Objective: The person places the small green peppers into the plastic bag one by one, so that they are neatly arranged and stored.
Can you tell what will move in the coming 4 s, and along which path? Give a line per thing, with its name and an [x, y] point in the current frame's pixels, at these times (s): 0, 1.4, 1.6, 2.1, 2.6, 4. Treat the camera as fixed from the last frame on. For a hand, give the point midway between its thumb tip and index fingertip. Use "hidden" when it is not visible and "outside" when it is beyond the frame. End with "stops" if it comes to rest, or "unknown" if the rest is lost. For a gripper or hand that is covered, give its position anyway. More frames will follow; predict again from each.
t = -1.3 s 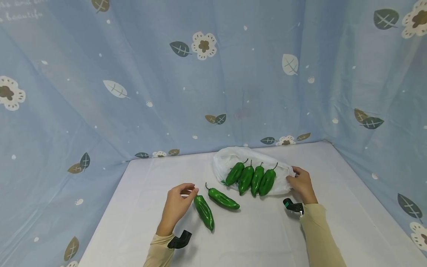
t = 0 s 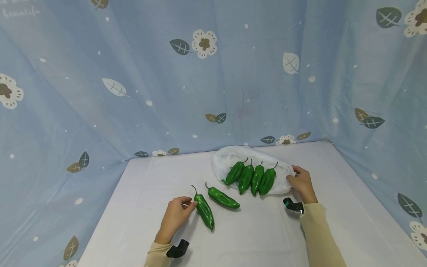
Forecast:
small green pepper: [204, 211] [203, 211] [204, 211] [205, 211] [202, 211] [197, 204]
left hand: [192, 203] [203, 205] [203, 207] [203, 207] [200, 207] [196, 202]

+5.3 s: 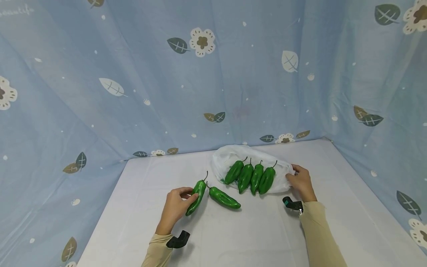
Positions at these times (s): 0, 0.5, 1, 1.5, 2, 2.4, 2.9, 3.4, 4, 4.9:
small green pepper: [196, 197] [197, 194] [200, 186] [208, 174] [211, 170] [215, 169] [218, 169] [219, 169] [221, 168] [224, 169]
left hand: [195, 194] [195, 191] [197, 183] [206, 172] [209, 168] [213, 167] [217, 167] [218, 167] [220, 167] [223, 169]

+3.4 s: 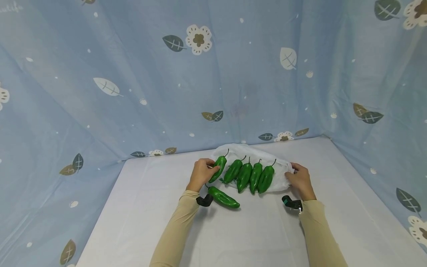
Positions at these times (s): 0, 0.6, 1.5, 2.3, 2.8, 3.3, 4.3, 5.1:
left hand: [217, 167] [219, 166] [222, 168] [222, 169] [218, 168] [216, 170] [213, 172] [204, 174]

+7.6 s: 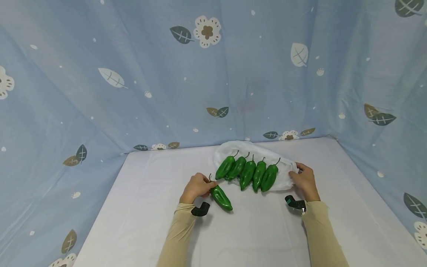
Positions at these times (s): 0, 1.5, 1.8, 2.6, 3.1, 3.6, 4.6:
small green pepper: [220, 197] [211, 190] [212, 187] [224, 177] [229, 175] [235, 173] [251, 169]
left hand: [212, 187] [205, 176] [207, 173] [221, 162] [227, 160] [234, 158] [253, 155]

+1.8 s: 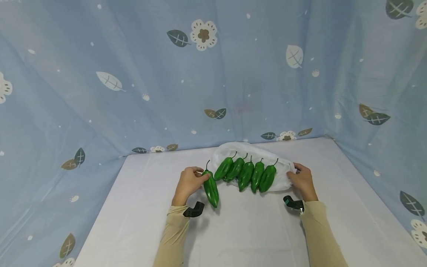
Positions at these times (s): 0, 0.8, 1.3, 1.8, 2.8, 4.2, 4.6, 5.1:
small green pepper: [211, 188] [222, 178] [227, 176] [233, 174] [249, 170] [269, 173] [273, 174] [276, 176]
left hand: [205, 174] [219, 163] [225, 162] [232, 159] [251, 156] [273, 158] [277, 161] [281, 164]

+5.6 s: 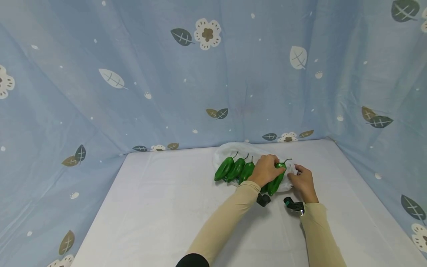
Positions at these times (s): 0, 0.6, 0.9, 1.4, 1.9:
left hand: [283, 168] [284, 170] [285, 170] [285, 168] [271, 159]

